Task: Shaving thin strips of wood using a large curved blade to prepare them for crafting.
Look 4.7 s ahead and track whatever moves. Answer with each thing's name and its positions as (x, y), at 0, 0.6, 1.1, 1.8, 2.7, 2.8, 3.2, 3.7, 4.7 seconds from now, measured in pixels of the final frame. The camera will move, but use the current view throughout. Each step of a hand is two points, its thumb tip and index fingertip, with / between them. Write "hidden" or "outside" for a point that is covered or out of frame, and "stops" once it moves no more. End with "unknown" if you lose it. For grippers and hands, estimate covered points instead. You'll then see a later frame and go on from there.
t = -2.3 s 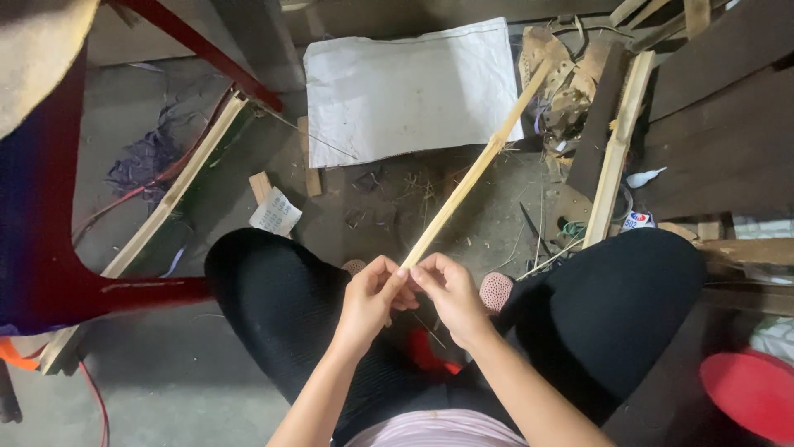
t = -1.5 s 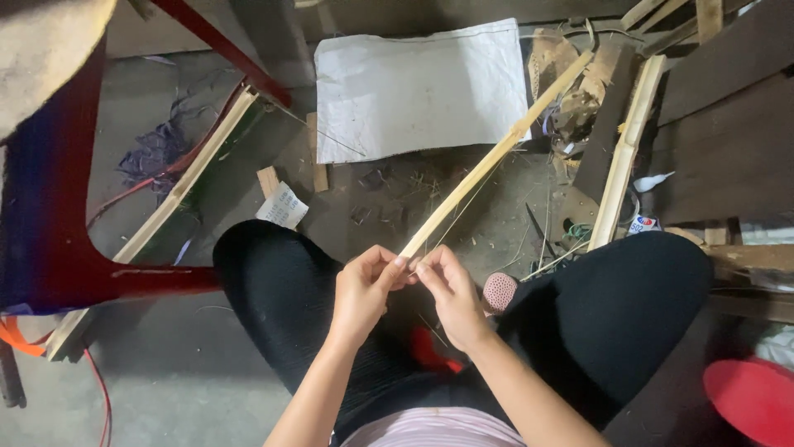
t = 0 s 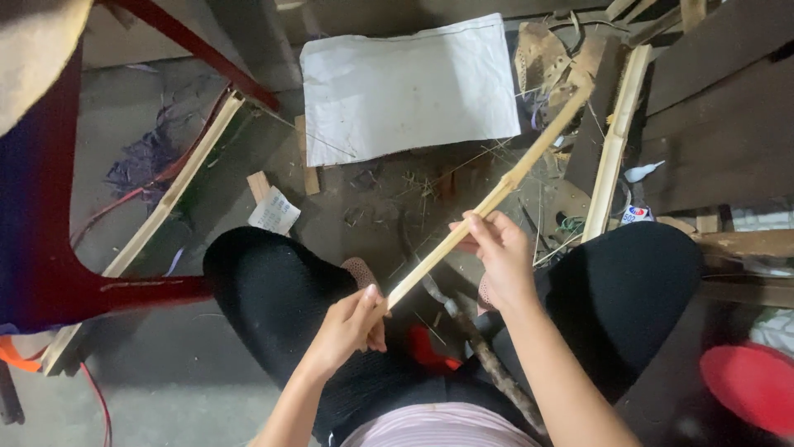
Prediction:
thin bamboo strip: (457, 236) (460, 242) (459, 243) (374, 206) (342, 211) (340, 213) (370, 217) (382, 242) (408, 236)
large curved blade with wooden handle: (459, 318) (459, 318) (459, 318) (460, 300) (445, 325) (440, 325) (435, 302) (465, 286) (409, 320)
left hand: (375, 288)/(389, 317) (352, 282)/(352, 315) (343, 305)/(342, 322) (342, 256)/(361, 267) (369, 245)/(349, 241) (371, 249)/(352, 242) (394, 251)/(374, 240) (376, 252)/(389, 261) (371, 274)/(380, 289)
right hand: (474, 222)/(467, 218) (527, 204)/(522, 201) (519, 208)/(513, 203) (443, 284)/(463, 274) (450, 323)/(447, 310) (444, 300)/(440, 281) (411, 303)/(424, 284) (454, 287)/(436, 250) (388, 324)/(417, 265)

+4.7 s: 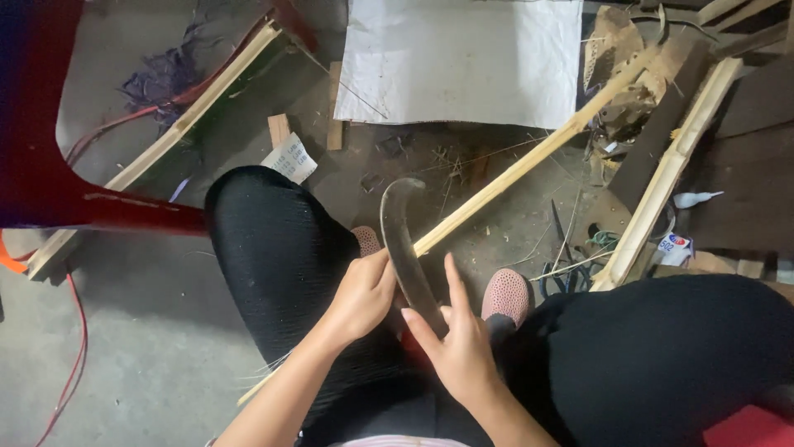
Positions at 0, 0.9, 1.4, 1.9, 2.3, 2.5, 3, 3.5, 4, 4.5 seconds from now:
thin bamboo strip: (449, 226) (439, 238) (443, 234) (462, 228) (444, 227) (442, 227) (432, 251) (440, 244) (437, 248) (426, 239)
large curved blade with wooden handle: (429, 317) (451, 304) (430, 307) (434, 315) (461, 286) (452, 295) (498, 287) (486, 285) (483, 288) (437, 314)
left hand: (400, 259)/(406, 278) (379, 270)/(375, 296) (371, 274)/(365, 306) (376, 272)/(371, 307) (375, 267)/(371, 300) (376, 267)/(371, 302) (367, 278)/(357, 315) (361, 278)/(350, 314) (425, 254)/(423, 270) (392, 261)/(392, 259)
right hand: (409, 318)/(452, 259) (434, 301)/(472, 255) (431, 307)/(461, 263) (429, 313)/(459, 261) (447, 292)/(476, 250) (448, 293)/(477, 251) (491, 282)/(496, 235) (476, 280)/(479, 233) (468, 282)/(477, 232) (416, 317)/(439, 263)

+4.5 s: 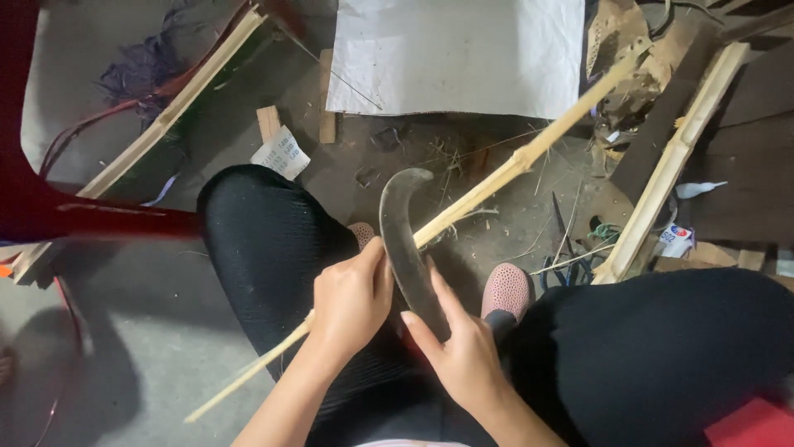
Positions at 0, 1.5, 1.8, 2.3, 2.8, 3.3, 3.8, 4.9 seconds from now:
thin bamboo strip: (419, 238) (426, 242) (427, 242) (424, 249) (411, 256) (393, 254) (391, 257) (376, 255)
large curved blade with wooden handle: (432, 315) (435, 305) (433, 316) (438, 311) (449, 300) (472, 278) (470, 288) (521, 272)
left hand: (385, 263)/(385, 261) (382, 274)/(394, 249) (382, 270)/(388, 265) (380, 272)/(388, 265) (376, 276)/(386, 269) (370, 271)/(377, 281) (365, 272)/(366, 285) (354, 262)/(363, 282)
right hand: (411, 320)/(433, 263) (430, 315)/(455, 274) (430, 313)/(449, 277) (421, 317)/(443, 278) (430, 309)/(454, 276) (441, 304)/(464, 276) (449, 301)/(470, 269) (520, 269)/(515, 233)

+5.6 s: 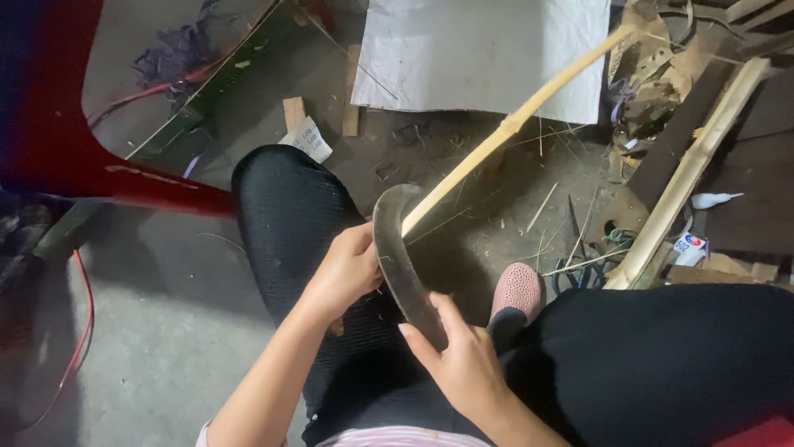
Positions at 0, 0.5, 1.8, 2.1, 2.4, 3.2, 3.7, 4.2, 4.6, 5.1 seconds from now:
thin bamboo strip: (416, 216) (410, 247) (418, 245) (403, 243) (417, 238) (397, 251) (381, 254) (335, 289) (238, 329) (335, 237)
large curved blade with wooden handle: (426, 323) (473, 300) (500, 290) (499, 286) (441, 319) (483, 286) (471, 292) (579, 269) (570, 273) (546, 271)
left hand: (393, 235)/(404, 252) (389, 254)/(385, 279) (399, 247)/(390, 276) (380, 252)/(372, 282) (390, 248)/(378, 281) (371, 257)/(364, 290) (358, 261)/(351, 297) (310, 289)/(300, 324) (207, 335)/(215, 358) (312, 251)/(323, 277)
right hand: (408, 334)/(426, 295) (440, 304)/(465, 277) (460, 301)/(486, 277) (464, 300)/(481, 277) (425, 337)/(439, 304) (469, 297)/(485, 271) (469, 294)/(486, 282) (567, 255)/(584, 227) (560, 255)/(583, 227) (527, 268)/(555, 229)

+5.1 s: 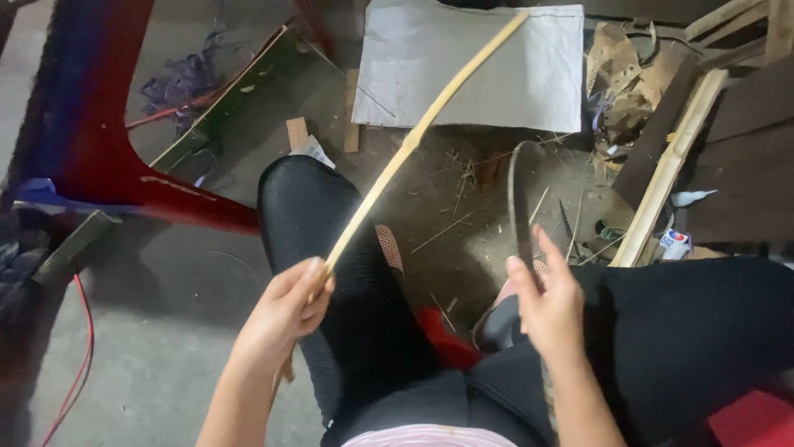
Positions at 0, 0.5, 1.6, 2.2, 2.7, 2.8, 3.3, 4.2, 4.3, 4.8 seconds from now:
thin bamboo strip: (337, 250) (385, 181) (362, 238) (393, 285) (418, 273) (421, 272) (397, 261) (385, 284) (374, 276) (328, 287)
large curved blade with wooden handle: (531, 271) (439, 311) (555, 277) (530, 262) (526, 261) (526, 262) (516, 258) (472, 280) (470, 280) (428, 314)
left hand: (316, 263)/(328, 287) (404, 221)/(386, 211) (342, 253)/(345, 280) (365, 296)/(357, 326) (376, 265)/(374, 232) (402, 264)/(403, 246) (404, 256)/(410, 278) (424, 260)/(427, 272) (408, 252)/(414, 260) (376, 270)/(389, 264)
right hand: (514, 269)/(535, 233) (420, 320)/(464, 261) (576, 284)/(508, 249) (544, 252)/(501, 228) (538, 241)/(501, 227) (537, 242)/(501, 226) (513, 252)/(487, 229) (470, 286)/(460, 250) (458, 293)/(468, 248) (417, 330)/(434, 281)

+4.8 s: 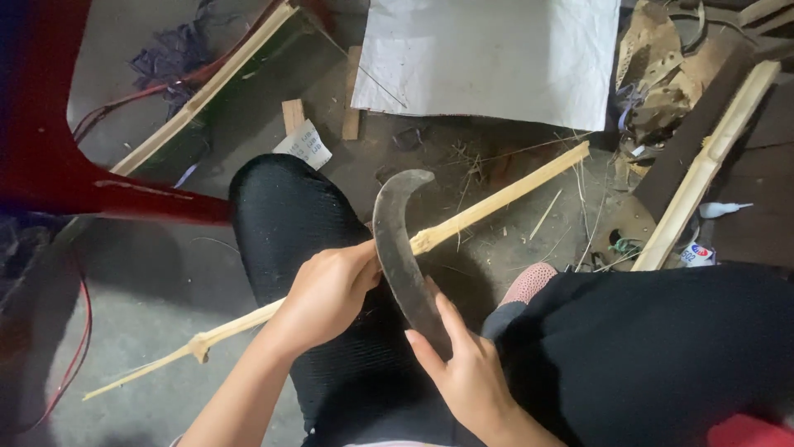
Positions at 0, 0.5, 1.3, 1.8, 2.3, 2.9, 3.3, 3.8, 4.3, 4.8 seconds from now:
thin bamboo strip: (320, 291) (322, 290) (308, 288) (302, 288) (208, 315) (261, 301) (251, 317) (335, 300) (321, 306) (324, 312)
large curved blade with wooden handle: (428, 323) (424, 321) (467, 291) (464, 298) (552, 275) (446, 315) (521, 290) (432, 332) stops
left hand: (374, 274)/(389, 268) (374, 275)/(380, 273) (363, 274)/(376, 273) (360, 258)/(367, 282) (267, 275)/(285, 293) (324, 282)/(334, 284) (313, 283)/(326, 292) (387, 258)/(392, 275) (376, 263)/(376, 282) (370, 280)/(371, 291)
right hand: (415, 339)/(437, 288) (420, 334)/(438, 291) (457, 310)/(483, 279) (461, 312)/(478, 283) (540, 269)/(551, 240) (446, 328)/(463, 282) (513, 294)/(505, 265) (424, 349)/(437, 322) (416, 348)/(433, 323) (422, 343)/(437, 321)

